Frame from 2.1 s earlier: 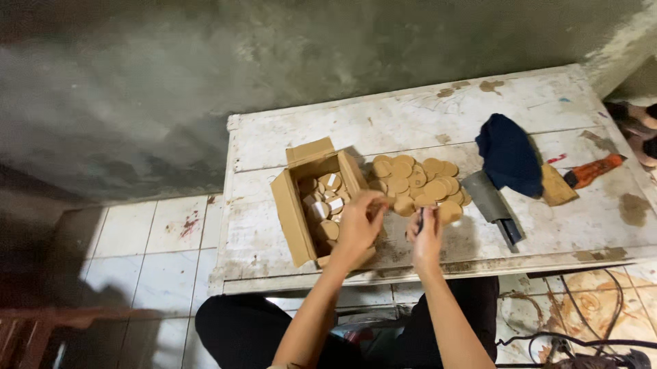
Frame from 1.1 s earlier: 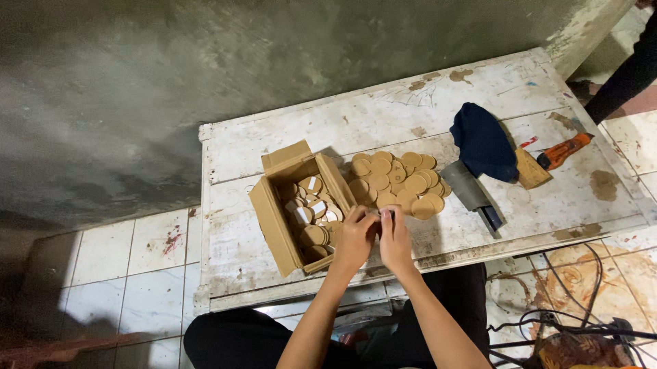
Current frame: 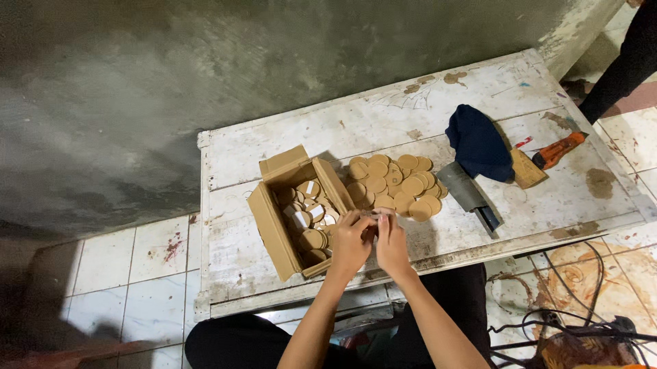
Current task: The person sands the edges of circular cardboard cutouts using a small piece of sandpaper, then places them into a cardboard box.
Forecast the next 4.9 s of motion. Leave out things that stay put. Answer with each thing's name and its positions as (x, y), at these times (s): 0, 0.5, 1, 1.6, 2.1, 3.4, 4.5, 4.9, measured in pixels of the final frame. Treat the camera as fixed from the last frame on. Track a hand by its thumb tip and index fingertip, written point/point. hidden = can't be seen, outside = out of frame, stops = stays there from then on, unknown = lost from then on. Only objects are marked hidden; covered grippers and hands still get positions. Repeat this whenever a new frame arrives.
small dark folded sandpaper: (377, 222) (378, 221) (379, 229) (380, 225) (384, 232) (383, 233) (386, 232) (378, 232)

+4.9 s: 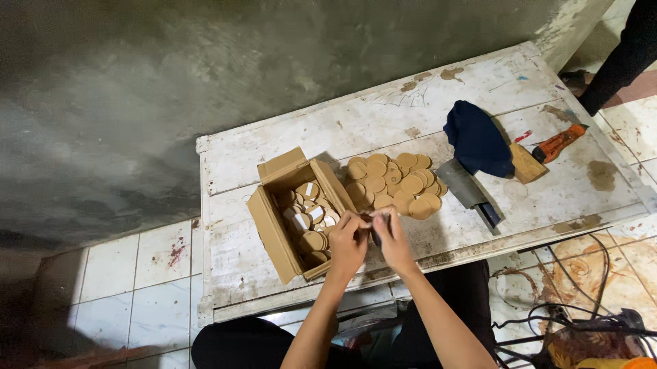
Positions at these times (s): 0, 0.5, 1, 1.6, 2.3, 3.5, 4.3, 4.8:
right hand: (375, 214)/(372, 217) (377, 218)/(374, 217) (389, 211)/(372, 214) (389, 207)/(371, 207) (382, 217)/(366, 209) (378, 221)/(368, 211) (376, 207)/(363, 207) (375, 221)/(362, 210)

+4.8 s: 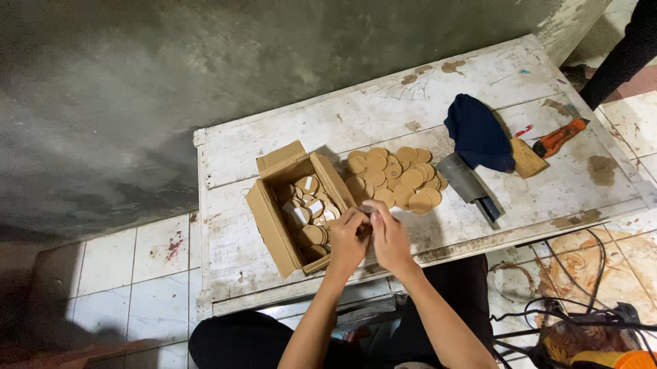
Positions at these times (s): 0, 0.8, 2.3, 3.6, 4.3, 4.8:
right hand: (376, 215)/(362, 204) (380, 202)/(366, 207) (377, 215)/(369, 213) (377, 212)/(362, 213) (381, 212)/(374, 212) (378, 216)/(379, 220)

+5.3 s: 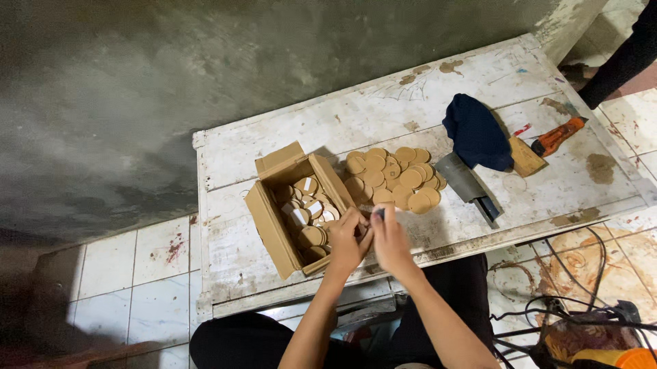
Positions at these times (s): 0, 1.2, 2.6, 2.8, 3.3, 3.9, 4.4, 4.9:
small dark folded sandpaper: (379, 215) (381, 229) (420, 221) (424, 221) (415, 221) (404, 220) (390, 216) (382, 218)
round brown cardboard cutout: (364, 218) (367, 220) (354, 164) hidden hidden hidden hidden hidden
round brown cardboard cutout: hidden hidden hidden hidden (309, 199) (347, 199) (378, 218) (373, 212)
left hand: (373, 226)/(365, 228) (374, 219)/(365, 230) (357, 171)/(357, 158) (312, 187)/(313, 184) (331, 212)/(311, 194) (345, 201)/(345, 193) (377, 219)/(379, 218) (372, 222)/(375, 223)
right hand: (375, 212)/(370, 217) (380, 205)/(368, 213) (422, 197)/(424, 211) (426, 196)/(427, 207) (415, 200)/(416, 207) (407, 200)/(400, 206) (396, 202)/(385, 204) (386, 212)/(377, 210)

